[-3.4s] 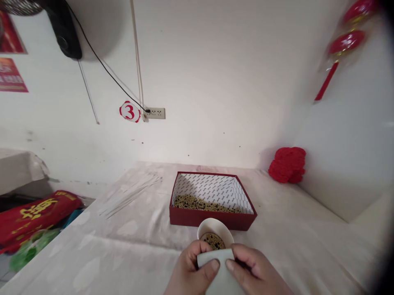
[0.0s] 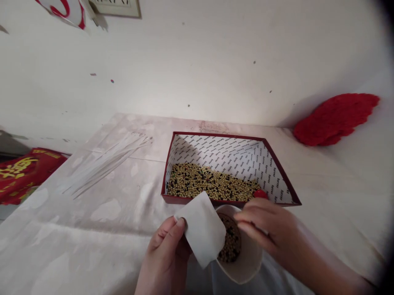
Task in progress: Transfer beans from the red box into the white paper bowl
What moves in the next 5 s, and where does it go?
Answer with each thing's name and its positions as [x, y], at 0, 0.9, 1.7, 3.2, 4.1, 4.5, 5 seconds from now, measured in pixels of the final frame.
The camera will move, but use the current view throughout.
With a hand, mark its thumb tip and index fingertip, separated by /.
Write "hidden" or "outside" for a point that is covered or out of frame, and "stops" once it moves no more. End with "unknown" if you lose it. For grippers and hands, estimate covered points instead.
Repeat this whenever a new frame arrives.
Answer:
folded pale gray sheet: [203, 229] [206, 232] [206, 238] [209, 235] [209, 248] stops
small bean: hidden [216, 179] [201, 238] hidden hidden hidden hidden
left hand: [186, 218]/[192, 220] [190, 218]/[193, 221] [200, 226]/[198, 240] [190, 219]/[200, 221] [201, 231]/[204, 239] [200, 231]/[203, 247] [206, 235]/[208, 246]
right hand: [240, 219]/[233, 221] [223, 183]/[222, 187] [207, 238]/[206, 243] [225, 186]/[226, 191] [215, 236]/[209, 239] [215, 238]/[210, 242] [214, 239]/[207, 240]

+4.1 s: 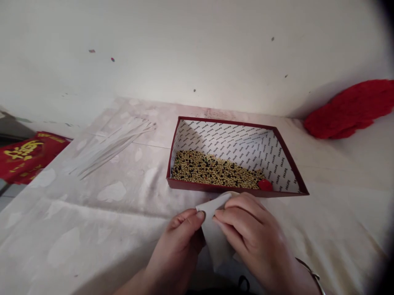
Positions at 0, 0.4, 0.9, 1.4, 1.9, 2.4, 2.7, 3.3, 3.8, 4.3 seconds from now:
folded pale gray sheet: [214, 229] [212, 229] [215, 230] [213, 224] [215, 226] [215, 225] [214, 224] [208, 218] [210, 227] [212, 230]
small bean: [214, 216] [211, 218] [210, 218] [233, 217] hidden hidden hidden hidden hidden hidden
small bean: hidden hidden hidden hidden hidden hidden [215, 167] [210, 218] [215, 215] [213, 220]
left hand: [205, 213]/[209, 221] [205, 214]/[207, 228] [211, 217]/[212, 228] [201, 210]/[203, 217] [202, 212]/[203, 216] [201, 212]/[204, 218] [201, 210]/[208, 214] [204, 211]/[201, 223] [206, 216]/[210, 222] [206, 216]/[207, 224]
right hand: [220, 218]/[213, 221] [220, 221]/[214, 224] [218, 222]/[212, 222] [243, 224]/[235, 226] [219, 171]/[216, 174] [215, 171]/[215, 174] [217, 167]/[219, 171] [215, 218]/[217, 230] [219, 215]/[230, 220] [218, 218]/[217, 227]

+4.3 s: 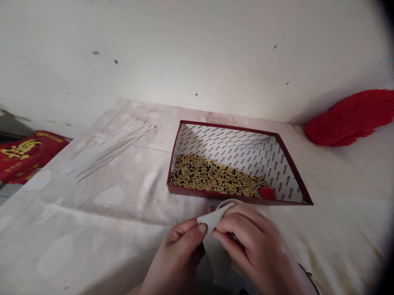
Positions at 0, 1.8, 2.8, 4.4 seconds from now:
folded pale gray sheet: [214, 242] [215, 234] stops
small bean: hidden hidden [216, 224] [227, 229]
left hand: [207, 226]/[209, 235] [201, 218]/[209, 218] [203, 222]/[204, 238] [202, 220]/[208, 225]
right hand: [221, 228]/[219, 238] [237, 184]/[232, 186] [222, 222]/[219, 232] [233, 231]/[228, 233]

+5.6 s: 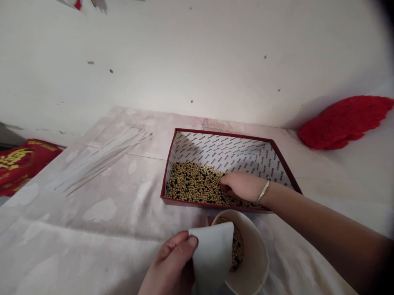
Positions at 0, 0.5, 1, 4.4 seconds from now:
folded pale gray sheet: [212, 254] [208, 255] [202, 256] [204, 262]
small bean: hidden [227, 214] [203, 249] hidden
right hand: [230, 191]/[228, 195] [230, 212]/[232, 220] [214, 242]/[211, 256] [244, 196]/[243, 200]

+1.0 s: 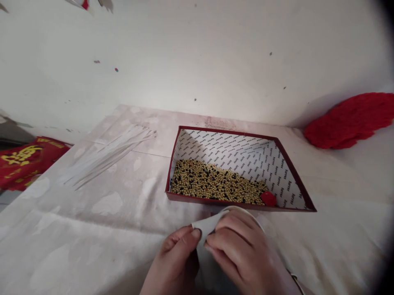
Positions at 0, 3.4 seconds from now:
left hand: [202, 229]/[202, 244] [198, 223]/[206, 228]
right hand: [217, 235]/[214, 248] [246, 193]/[246, 197]

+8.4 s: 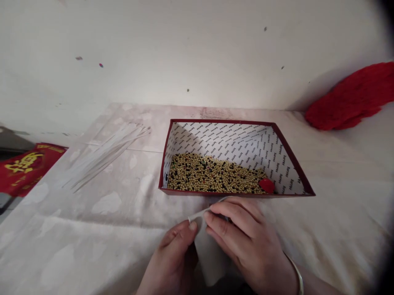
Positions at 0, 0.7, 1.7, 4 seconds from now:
folded pale gray sheet: [208, 251] [212, 249] hidden [205, 239]
small bean: [206, 225] [219, 222] hidden hidden
right hand: [212, 225]/[204, 217] [226, 220]/[217, 215] [226, 204]/[228, 193] [221, 186]/[224, 196]

